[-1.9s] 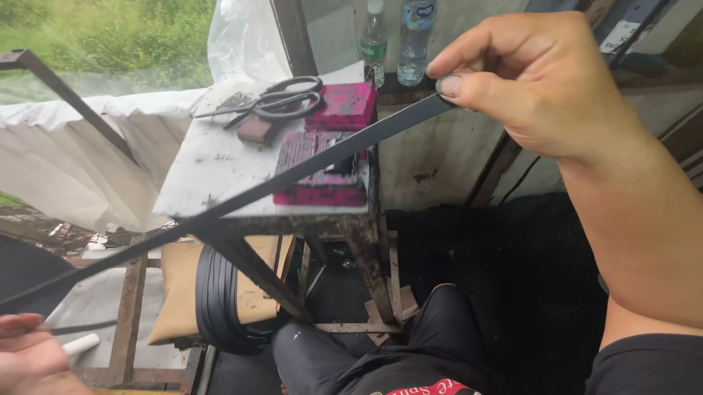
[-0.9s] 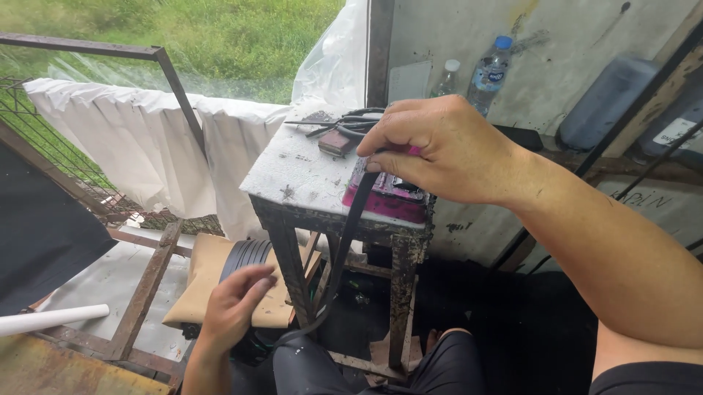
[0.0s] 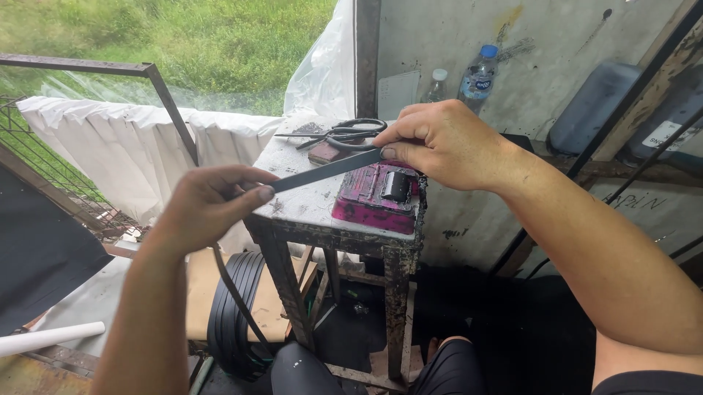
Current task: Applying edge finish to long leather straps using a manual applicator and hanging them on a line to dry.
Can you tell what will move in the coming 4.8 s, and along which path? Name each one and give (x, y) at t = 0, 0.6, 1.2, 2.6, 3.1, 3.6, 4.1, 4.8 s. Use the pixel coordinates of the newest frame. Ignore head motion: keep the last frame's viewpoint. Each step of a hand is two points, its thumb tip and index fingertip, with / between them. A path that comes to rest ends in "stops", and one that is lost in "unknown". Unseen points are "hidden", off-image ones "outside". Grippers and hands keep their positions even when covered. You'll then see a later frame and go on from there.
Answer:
long black leather strap: (288, 182) (279, 135) (243, 132) (262, 161) (269, 162) (272, 162) (276, 164) (416, 183)
left hand: (266, 196)/(271, 183) (261, 136)/(264, 127) (206, 131)/(207, 125) (357, 171)/(360, 164) (376, 176)/(378, 169) (377, 178)/(377, 170) (378, 178)/(378, 168) (375, 180)/(380, 175)
right hand: (387, 141)/(375, 145) (378, 155)/(366, 152) (384, 154)/(376, 153) (389, 178)/(381, 180) (410, 182)/(401, 184) (434, 184)/(427, 186) (483, 190)/(477, 193) (590, 218)/(580, 218)

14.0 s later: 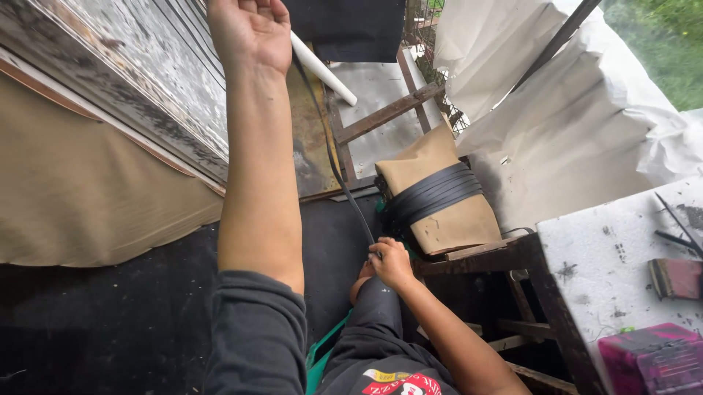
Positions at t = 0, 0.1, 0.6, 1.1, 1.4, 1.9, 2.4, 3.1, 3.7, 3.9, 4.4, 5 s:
long black leather strap: (338, 176) (318, 151) (280, 94) outside outside outside outside outside outside outside outside outside
right hand: (371, 255)/(370, 248) (358, 234)/(363, 219) (316, 113)/(329, 78) outside outside (139, 59)/(93, 42) outside outside outside outside outside outside

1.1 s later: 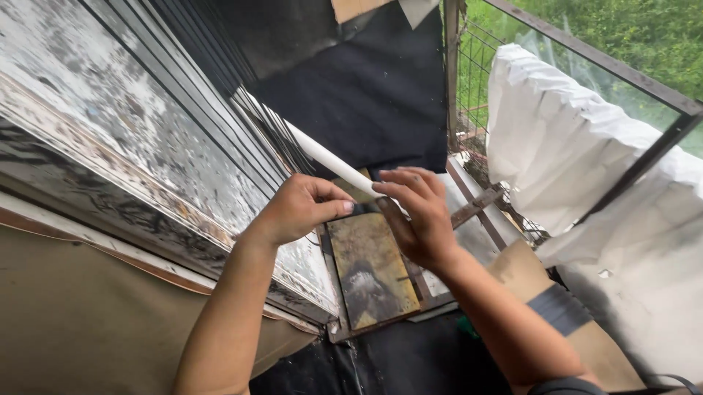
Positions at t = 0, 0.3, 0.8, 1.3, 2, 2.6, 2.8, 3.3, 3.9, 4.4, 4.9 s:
long black leather strap: (371, 205) (357, 226) (343, 135) (340, 103) (333, 128) (309, 120) (306, 109) (291, 74) (265, 52) (230, 39) (207, 33)
left hand: (352, 207)/(354, 203) (289, 107)/(294, 101) (288, 32)/(292, 29) (286, 59)/(295, 79) (290, 59)/(287, 62) (261, 23)/(256, 30) (260, 18)/(253, 14) outside outside outside outside
right hand: (379, 201)/(373, 187) (345, 160)/(337, 149) (296, 287)/(262, 279) (327, 184)/(312, 176) (313, 21)/(314, 18) (277, 50)/(275, 43) (268, 44)/(268, 39) outside outside outside outside

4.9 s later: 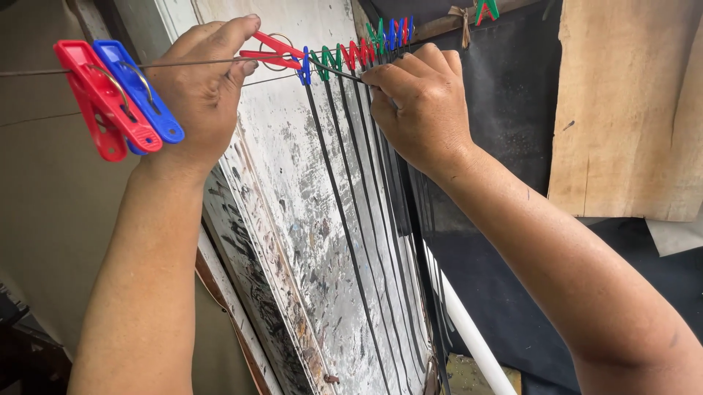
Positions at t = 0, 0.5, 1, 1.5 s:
long black leather strap: (417, 241) (405, 241) (405, 248) (388, 268)
red clothespin: (275, 53) (284, 54) (286, 55) (287, 44)
left hand: (248, 57)/(254, 23) (259, 54)/(268, 22) (263, 60)/(268, 19) (255, 85)/(220, 21)
right hand: (388, 80)/(369, 82) (389, 86)/(364, 84) (381, 98)/(358, 92) (339, 115)/(328, 104)

